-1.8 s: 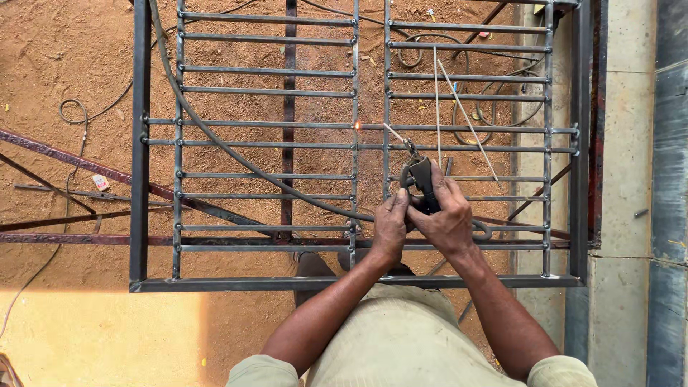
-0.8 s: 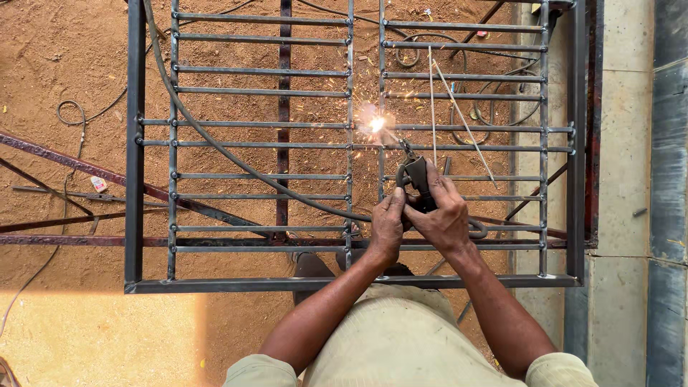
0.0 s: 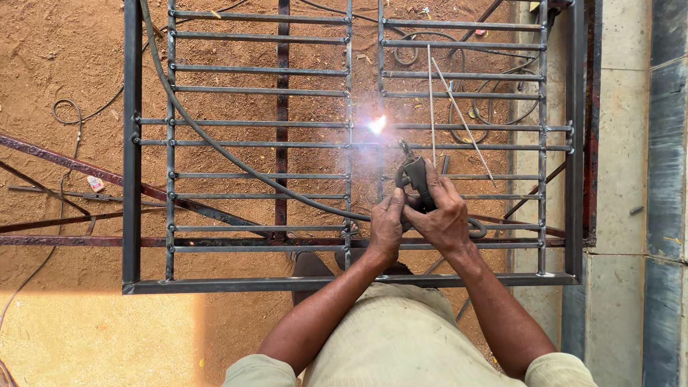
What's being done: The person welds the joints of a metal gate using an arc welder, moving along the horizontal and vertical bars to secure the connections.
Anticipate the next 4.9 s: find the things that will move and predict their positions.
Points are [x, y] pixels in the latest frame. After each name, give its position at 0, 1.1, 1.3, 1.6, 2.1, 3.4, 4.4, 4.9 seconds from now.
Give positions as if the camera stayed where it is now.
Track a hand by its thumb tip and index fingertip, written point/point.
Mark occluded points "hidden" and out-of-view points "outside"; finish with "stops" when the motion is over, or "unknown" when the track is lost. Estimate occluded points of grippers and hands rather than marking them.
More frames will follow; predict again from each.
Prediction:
black welding electrode holder with rod and cable: [415, 183] [417, 182] [417, 182] [417, 182] [416, 183] [390, 175] [389, 176] [394, 188]
left hand: [396, 189]/[414, 199] [397, 187]/[414, 197] [397, 188]/[414, 199] [396, 187]/[414, 198] [397, 188]/[414, 199] [371, 185]/[391, 191] [371, 185]/[389, 193] [377, 197]/[395, 200]
right hand: [403, 204]/[429, 158] [402, 201]/[432, 157] [403, 201]/[431, 158] [403, 202]/[431, 159] [402, 202]/[430, 159] [377, 196]/[399, 151] [378, 197]/[399, 152] [384, 209]/[404, 162]

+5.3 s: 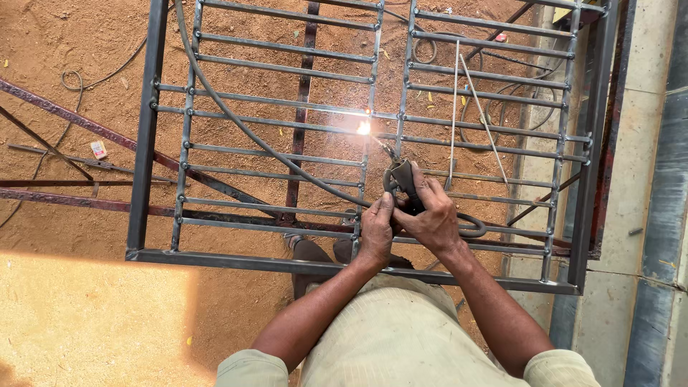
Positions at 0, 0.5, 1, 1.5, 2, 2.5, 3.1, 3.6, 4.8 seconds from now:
black welding electrode holder with rod and cable: [403, 186] [403, 187] [403, 187] [405, 187] [406, 186] [404, 187] [404, 185] [404, 186] [422, 189]
left hand: [385, 195]/[402, 205] [384, 194]/[401, 203] [385, 196]/[401, 204] [388, 193]/[405, 204] [387, 193]/[403, 198] [386, 193]/[404, 196] [387, 194]/[402, 199] [385, 193]/[400, 200] [402, 191]/[417, 204]
right hand: [392, 207]/[416, 162] [392, 208]/[415, 163] [391, 207]/[414, 163] [394, 207]/[422, 160] [396, 206]/[418, 163] [393, 205]/[417, 161] [393, 206]/[419, 161] [391, 206]/[416, 161] [408, 207]/[439, 166]

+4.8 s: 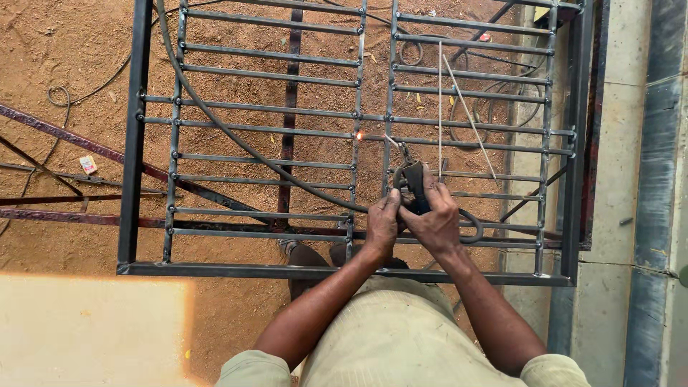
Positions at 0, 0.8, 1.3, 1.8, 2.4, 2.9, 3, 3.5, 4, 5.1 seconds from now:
black welding electrode holder with rod and cable: [412, 187] [412, 188] [412, 188] [415, 186] [413, 189] [412, 190] [412, 190] [412, 190] [412, 190] [500, 249]
left hand: [393, 190]/[408, 203] [392, 193]/[408, 204] [392, 193]/[407, 204] [400, 200]/[409, 199] [396, 190]/[411, 195] [393, 193]/[407, 204] [393, 192]/[408, 203] [392, 192]/[408, 203] [392, 193]/[408, 205] [472, 227]/[483, 257]
right hand: [399, 206]/[427, 163] [399, 207]/[427, 165] [398, 208]/[426, 167] [399, 202]/[420, 164] [400, 205]/[432, 167] [398, 207]/[429, 168] [398, 208]/[429, 167] [398, 208]/[429, 169] [398, 208]/[427, 169] [497, 255]/[523, 216]

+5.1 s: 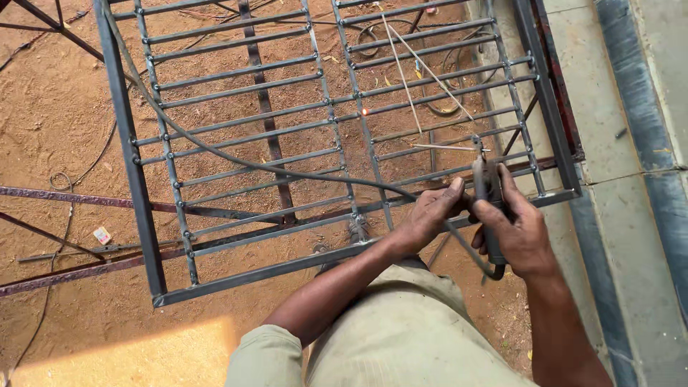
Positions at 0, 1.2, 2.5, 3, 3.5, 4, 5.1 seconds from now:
black welding electrode holder with rod and cable: [487, 199] [424, 155] [413, 152] [413, 151] [413, 152] [420, 157] [417, 162]
left hand: [455, 185]/[475, 211] [410, 163]/[416, 167] [398, 162]/[408, 169] [398, 161]/[407, 170] [398, 162]/[409, 171] [410, 169]/[411, 175] [408, 173]/[412, 177]
right hand: [483, 204]/[501, 162] [410, 174]/[438, 131] [401, 175]/[425, 132] [401, 175]/[424, 131] [402, 175]/[423, 132] [409, 179]/[433, 136] [408, 185]/[427, 143]

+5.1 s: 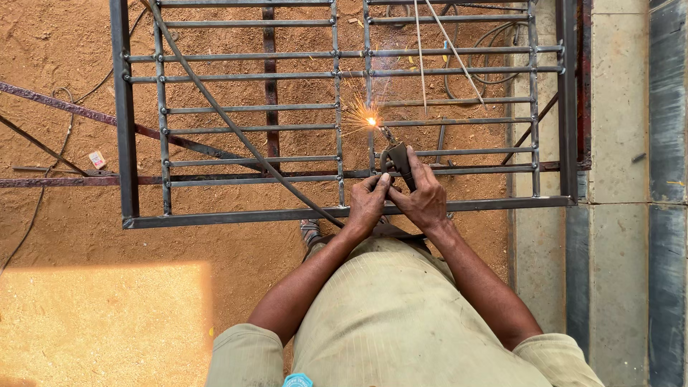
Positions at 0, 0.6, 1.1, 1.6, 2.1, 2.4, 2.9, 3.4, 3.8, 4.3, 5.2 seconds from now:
black welding electrode holder with rod and cable: [399, 166] [398, 165] [401, 166] [369, 144] [367, 141] [367, 142] [367, 141] [367, 143] [371, 147] [374, 163] [373, 164]
left hand: [387, 176]/[393, 180] [387, 177]/[392, 180] [388, 174]/[392, 179] [358, 156]/[354, 164] [357, 154]/[352, 162] [356, 154]/[351, 162] [356, 156]/[352, 164] [357, 156]/[353, 164] [359, 161]/[354, 166] [364, 178]/[359, 184] [363, 177]/[357, 183]
right hand: [386, 189]/[412, 147] [387, 189]/[412, 148] [387, 185]/[414, 145] [357, 167]/[381, 127] [354, 163]/[381, 126] [353, 162]/[379, 127] [352, 164]/[378, 127] [354, 164]/[378, 129] [358, 168]/[381, 131] [365, 185]/[385, 146] [363, 187]/[382, 148]

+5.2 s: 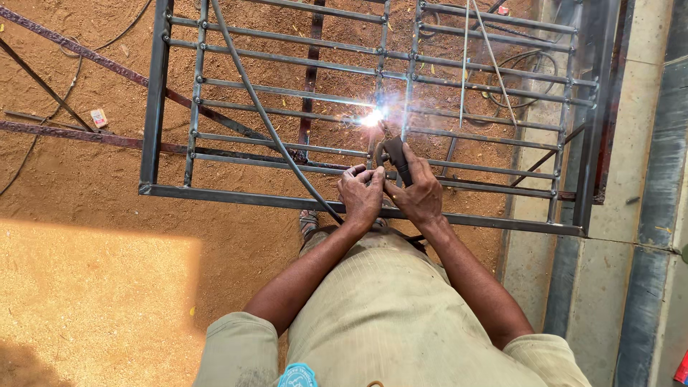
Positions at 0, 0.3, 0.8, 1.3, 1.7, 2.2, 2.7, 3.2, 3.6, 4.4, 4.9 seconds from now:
black welding electrode holder with rod and cable: [394, 159] [394, 159] [425, 179] [429, 187] [428, 187] [427, 187] [426, 188] [427, 188] [410, 184] [406, 184] [404, 184]
left hand: [383, 171]/[373, 176] [382, 171]/[374, 177] [409, 184]/[408, 192] [416, 195]/[412, 206] [415, 194]/[413, 206] [414, 195]/[411, 208] [413, 196]/[410, 207] [411, 195]/[408, 206] [397, 194]/[387, 198] [393, 194]/[381, 198] [389, 193]/[380, 198]
right hand: [382, 180]/[408, 145] [381, 181]/[408, 145] [406, 193]/[441, 163] [411, 206]/[446, 175] [411, 207]/[443, 176] [410, 207]/[442, 177] [408, 208]/[440, 178] [409, 205]/[442, 175] [394, 202]/[426, 171] [387, 200]/[422, 171] [385, 201]/[420, 172]

